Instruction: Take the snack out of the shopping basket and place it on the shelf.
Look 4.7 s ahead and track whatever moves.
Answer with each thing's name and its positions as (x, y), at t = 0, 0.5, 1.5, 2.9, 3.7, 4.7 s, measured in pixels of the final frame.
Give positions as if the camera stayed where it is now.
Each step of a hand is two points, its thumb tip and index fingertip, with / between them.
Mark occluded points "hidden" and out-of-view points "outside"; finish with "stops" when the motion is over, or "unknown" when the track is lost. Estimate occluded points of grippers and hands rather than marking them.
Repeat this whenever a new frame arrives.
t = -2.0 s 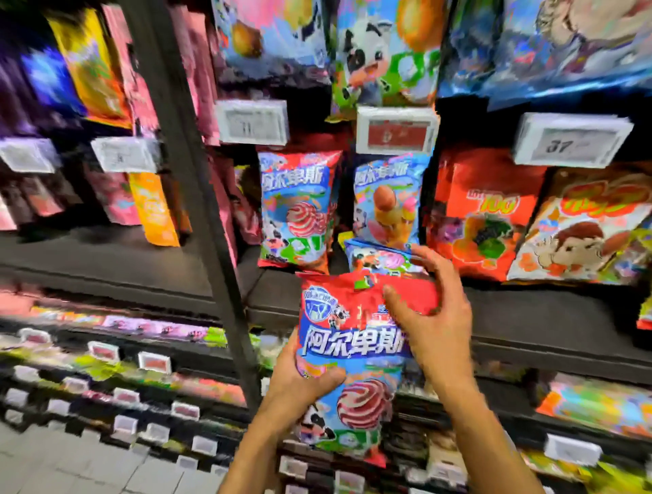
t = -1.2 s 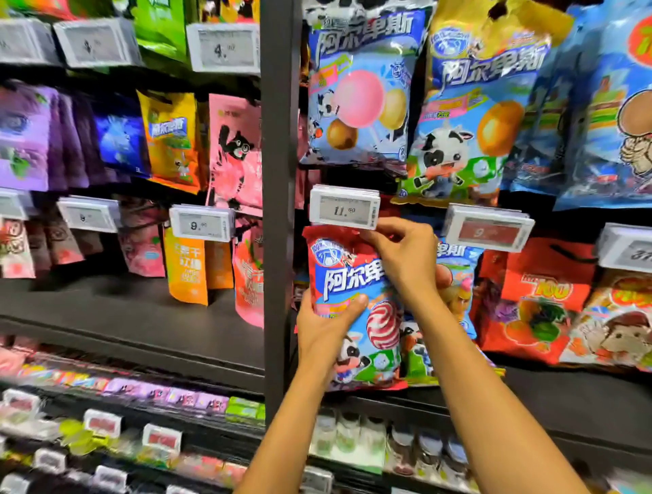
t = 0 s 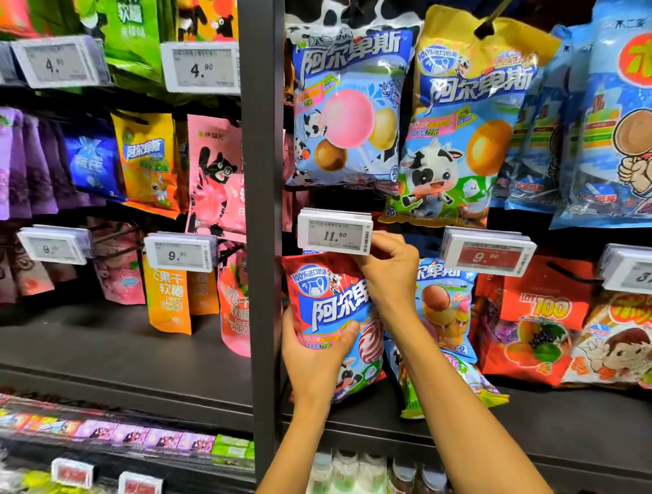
red and blue Alpenliebe candy bag: (333, 324) (333, 321) (334, 319) hidden hidden (395, 338)
left hand: (357, 326)/(315, 302) (337, 317)/(302, 293) (328, 316)/(286, 306) outside outside outside
right hand: (345, 242)/(349, 230) (346, 244)/(350, 230) (361, 285)/(385, 268) outside outside outside

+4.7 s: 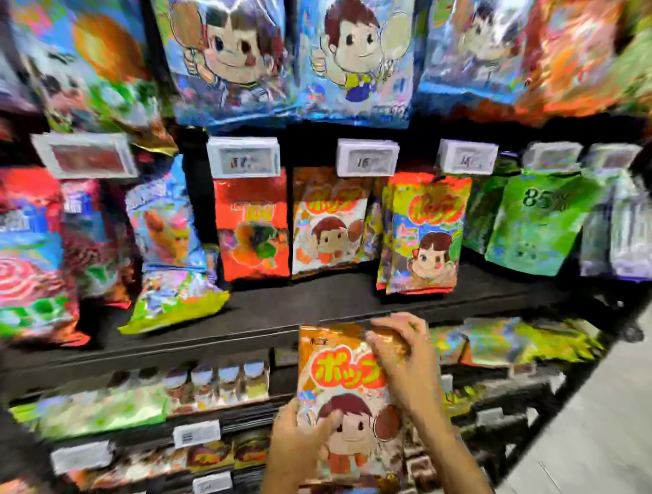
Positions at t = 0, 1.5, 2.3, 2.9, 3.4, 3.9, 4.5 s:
brown and white Pop lollipop bag: (349, 405) (349, 270) (349, 244) (345, 242) (344, 247) (339, 241) (336, 230)
left hand: (344, 420)/(327, 401) (345, 276)/(333, 272) (347, 248)/(336, 244) (344, 245)/(333, 242) (337, 244)/(331, 241) (335, 244)/(324, 239) (335, 242)/(330, 248)
right hand: (366, 338)/(369, 323) (348, 209)/(359, 203) (351, 189)/(361, 169) (361, 190)/(359, 169) (353, 181)/(359, 173) (363, 206)/(367, 173) (347, 239)/(365, 202)

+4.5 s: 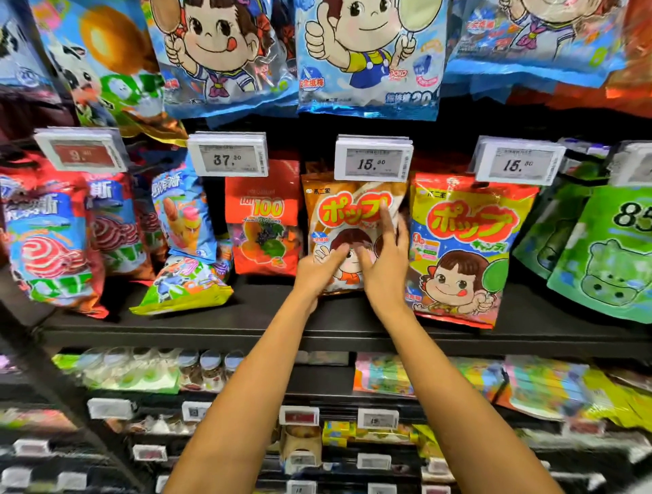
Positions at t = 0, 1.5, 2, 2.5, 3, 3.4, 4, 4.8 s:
brown and white Pop lollipop bag: (352, 234) hidden hidden (330, 249) (330, 249) hidden hidden hidden
brown and white Pop lollipop bag: hidden outside outside (328, 386) (353, 275) (357, 244) (359, 248) (362, 245)
left hand: (348, 248)/(344, 253) outside (286, 483)/(278, 480) (327, 351)/(324, 349) (328, 219)/(341, 239) (335, 193)/(347, 212) (336, 197)/(350, 217) (339, 194)/(347, 209)

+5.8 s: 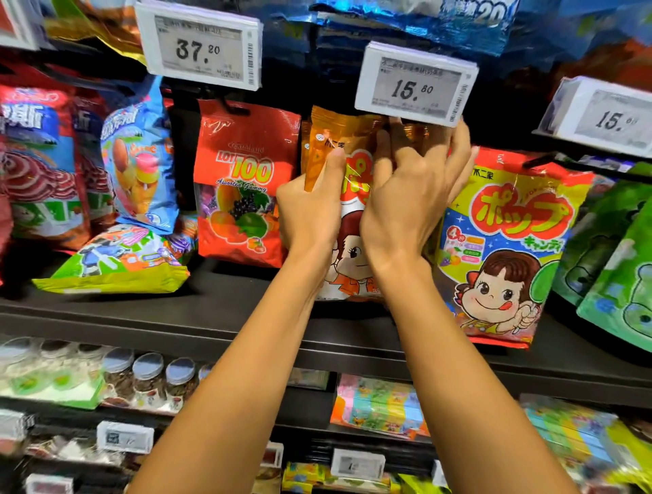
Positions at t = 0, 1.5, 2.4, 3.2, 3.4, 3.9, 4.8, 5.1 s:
brown and white Pop lollipop bag: (359, 209) hidden hidden hidden (366, 221) stops
red Lot 100 gummy bag: hidden outside outside outside outside (19, 412) (108, 176) (130, 171)
left hand: (342, 147)/(345, 182) outside outside outside outside (87, 330)/(121, 300) (143, 148)/(150, 145) (159, 149)/(163, 145)
right hand: (401, 157)/(398, 159) outside outside outside outside (123, 414)/(219, 337) (197, 149)/(266, 121) (199, 142)/(269, 114)

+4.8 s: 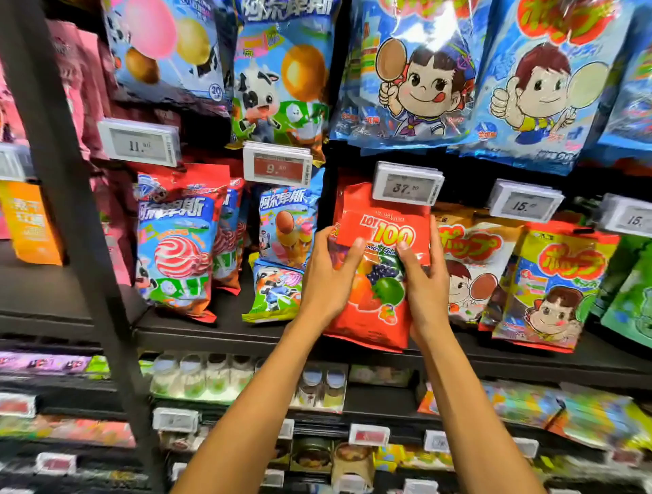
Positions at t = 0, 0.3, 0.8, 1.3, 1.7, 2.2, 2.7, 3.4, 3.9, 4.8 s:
red Lot 100 gummy bag: (377, 268) (377, 261) (376, 277) (380, 270) (378, 261) (381, 268) (377, 269) (377, 256) (377, 254) hidden
left hand: (361, 240)/(345, 230) (361, 236)/(344, 226) (360, 251)/(344, 243) (364, 255)/(347, 238) (364, 239)/(347, 223) (363, 243)/(351, 230) (363, 245)/(349, 235) (366, 254)/(350, 240) (348, 304)/(330, 276) outside
right hand: (397, 241)/(426, 218) (395, 235)/(426, 212) (392, 253)/(419, 229) (386, 216)/(396, 203) (391, 210)/(401, 190) (394, 218)/(399, 196) (389, 206)/(399, 196) (390, 246)/(418, 221) (404, 292)/(422, 272) outside

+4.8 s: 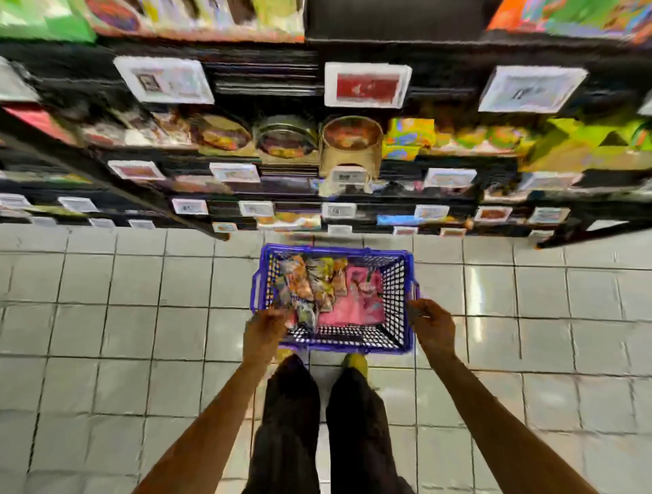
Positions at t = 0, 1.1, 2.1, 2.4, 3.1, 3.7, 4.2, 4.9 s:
blue plastic shopping basket: (335, 298) (335, 317) outside outside outside outside outside outside
left hand: (277, 325)/(285, 320) (255, 330)/(247, 332) outside outside outside outside outside outside
right hand: (409, 307)/(408, 307) (412, 318)/(419, 312) (52, 368)/(50, 354) outside outside outside outside outside

